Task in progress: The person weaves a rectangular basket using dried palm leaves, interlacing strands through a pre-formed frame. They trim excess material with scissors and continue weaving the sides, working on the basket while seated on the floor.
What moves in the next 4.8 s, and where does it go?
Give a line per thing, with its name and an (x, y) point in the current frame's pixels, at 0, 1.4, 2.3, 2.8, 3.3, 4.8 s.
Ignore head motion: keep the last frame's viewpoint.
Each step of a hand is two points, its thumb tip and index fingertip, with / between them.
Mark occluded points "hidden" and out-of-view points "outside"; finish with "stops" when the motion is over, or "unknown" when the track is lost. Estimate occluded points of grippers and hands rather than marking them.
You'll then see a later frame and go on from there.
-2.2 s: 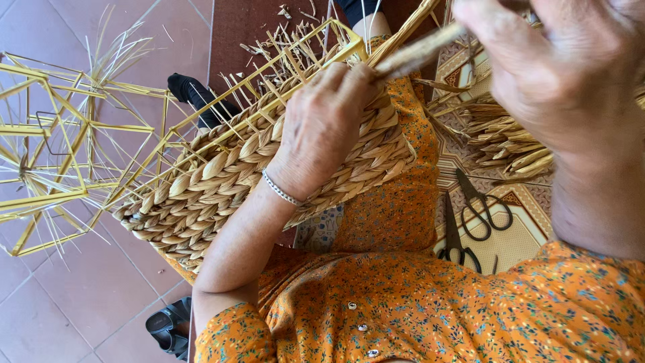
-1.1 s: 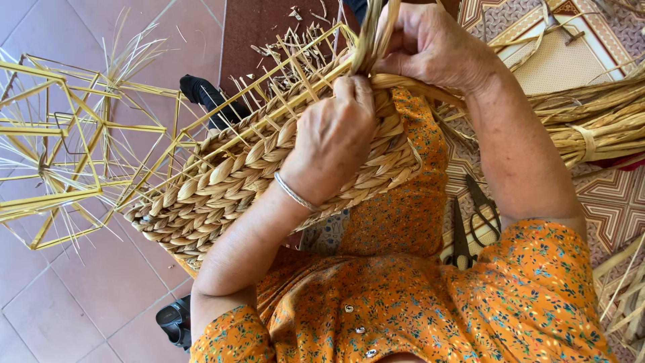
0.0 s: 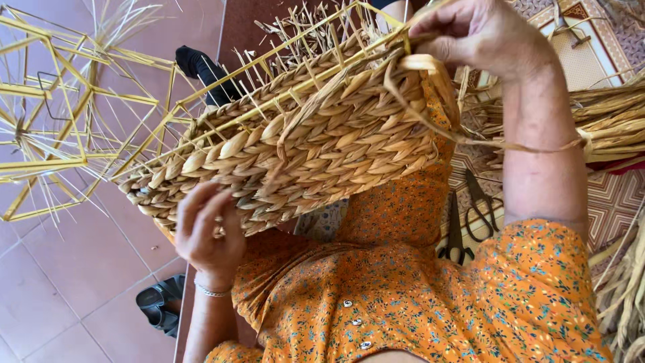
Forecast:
rectangular woven basket with yellow frame: (287, 136) (286, 137) (282, 134) (273, 135) (264, 133) (236, 133)
bunch of thin dried leaf strands: (403, 66) (503, 9) (400, 80) (315, 125) (268, 135) (222, 192)
wide dried leaf strand: (428, 71) (428, 71) (364, 133) (278, 201) (209, 212) (251, 205)
left hand: (226, 197)/(227, 190) (160, 188)/(130, 179) (161, 140)/(133, 130) (188, 167)/(179, 156) (161, 158)/(169, 133) (198, 182)/(198, 177)
right hand: (427, 47)/(417, 36) outside (389, 144)/(379, 124) (286, 214)/(283, 192) (238, 224)/(226, 210) (236, 207)/(228, 199)

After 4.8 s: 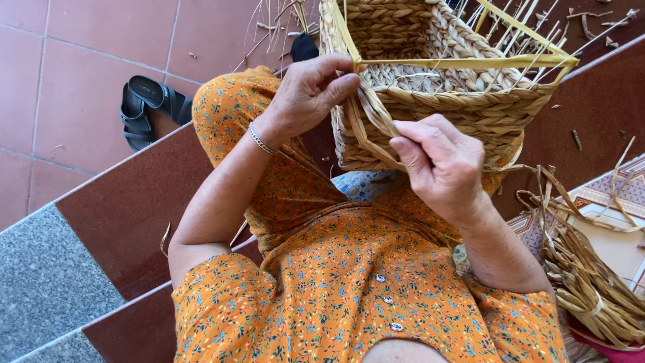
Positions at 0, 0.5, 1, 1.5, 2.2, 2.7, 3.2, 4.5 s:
rectangular woven basket with yellow frame: (438, 81) (439, 85) (444, 88) (440, 81) (443, 88) (442, 93) (440, 96) (447, 95)
bunch of thin dried leaf strands: (378, 111) (395, 105) (400, 102) (416, 121) (409, 121) (407, 121) (416, 129) (414, 55)
wide dried leaf strand: (368, 141) (377, 153) (374, 114) (394, 87) (410, 87) (410, 101) (420, 108) (485, 146)
left hand: (357, 77)/(355, 72) (367, 73)/(352, 79) (375, 73)/(366, 81) (378, 88)/(368, 62) (380, 108)/(385, 102) (385, 80)/(382, 69) (378, 79)/(373, 75) (380, 98)/(404, 74)
right hand: (390, 139)/(398, 126) (423, 118)/(429, 112) (387, 125)/(396, 118) (427, 81)/(437, 85) (408, 93)/(438, 92) (434, 120)/(459, 109) (452, 156)/(451, 141) (402, 134)/(406, 110)

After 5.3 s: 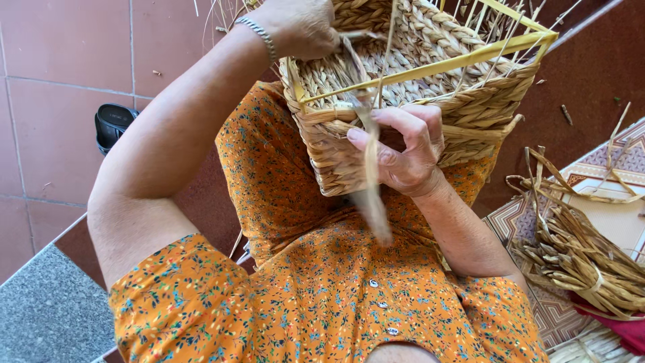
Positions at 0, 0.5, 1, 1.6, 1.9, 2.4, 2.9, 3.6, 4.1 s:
rectangular woven basket with yellow frame: (408, 86) (407, 86) (401, 91) (404, 92) (395, 96) (392, 90) (396, 85) (399, 79) (399, 73)
bunch of thin dried leaf strands: (363, 101) (338, 60) (347, 44) (429, 57) (447, 56) (417, 74) (415, 69) (414, 61) (394, 186)
wide dried leaf strand: (464, 133) (462, 134) (455, 135) (463, 135) (409, 130) (391, 123) (386, 111) (403, 102) (441, 110)
left hand: (339, 43)/(326, 43) (351, 14)/(339, 6) (355, 87)/(329, 93) (400, 96)/(394, 94) (390, 80)/(400, 80) (388, 88)/(405, 85) (300, 47)/(308, 30) (345, 112)/(358, 70) (394, 138)/(390, 115)
right hand: (355, 133)/(351, 133) (358, 121)/(350, 112) (355, 128)/(345, 117) (385, 131)/(389, 136) (430, 98)/(442, 91) (409, 96)/(416, 79) (400, 82)/(412, 81) (422, 100)/(456, 99) (405, 240)/(406, 219)

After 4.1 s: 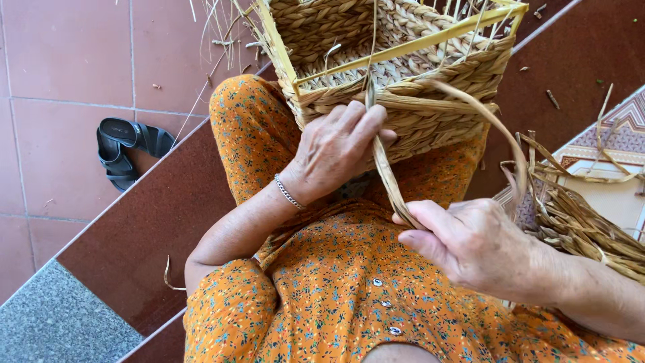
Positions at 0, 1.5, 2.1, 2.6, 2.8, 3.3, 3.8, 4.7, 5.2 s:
rectangular woven basket with yellow frame: (388, 71) (388, 80) (392, 67) (395, 76) (396, 74) (405, 67) (396, 58) (388, 39) (393, 58)
bunch of thin dried leaf strands: (388, 176) (334, 145) stops
wide dried leaf strand: (433, 105) (547, 40) (538, 30) (442, 39) (366, 6) (208, 57) (232, 21) (266, 13) (358, 54)
left hand: (388, 136)/(382, 113) (316, 142)/(346, 119) (390, 42)/(407, 31) (362, 18)/(359, 14) outside (325, 66)/(330, 56) (323, 80)/(336, 50) (385, 78)/(395, 14) (360, 76)/(357, 53)
right hand: (406, 240)/(405, 219) (393, 71)/(434, 48) (402, 40)/(436, 22) (379, 90)/(379, 63) (375, 86)/(365, 73) (381, 73)/(372, 55) (373, 66)/(371, 39) (367, 42)/(373, 52) (363, 45)/(349, 23)

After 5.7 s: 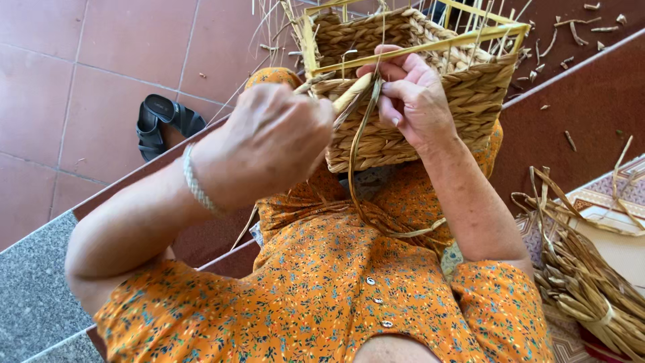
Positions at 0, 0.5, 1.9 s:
bunch of thin dried leaf strands: (358, 141) (356, 138) (300, 78)
wide dried leaf strand: (348, 96) (283, 114) (349, 138)
left hand: (324, 128)/(302, 128) (228, 145)/(219, 153) (371, 132)/(381, 111)
right hand: (388, 87)/(380, 51) (392, 100)/(395, 55) (372, 78)/(374, 73)

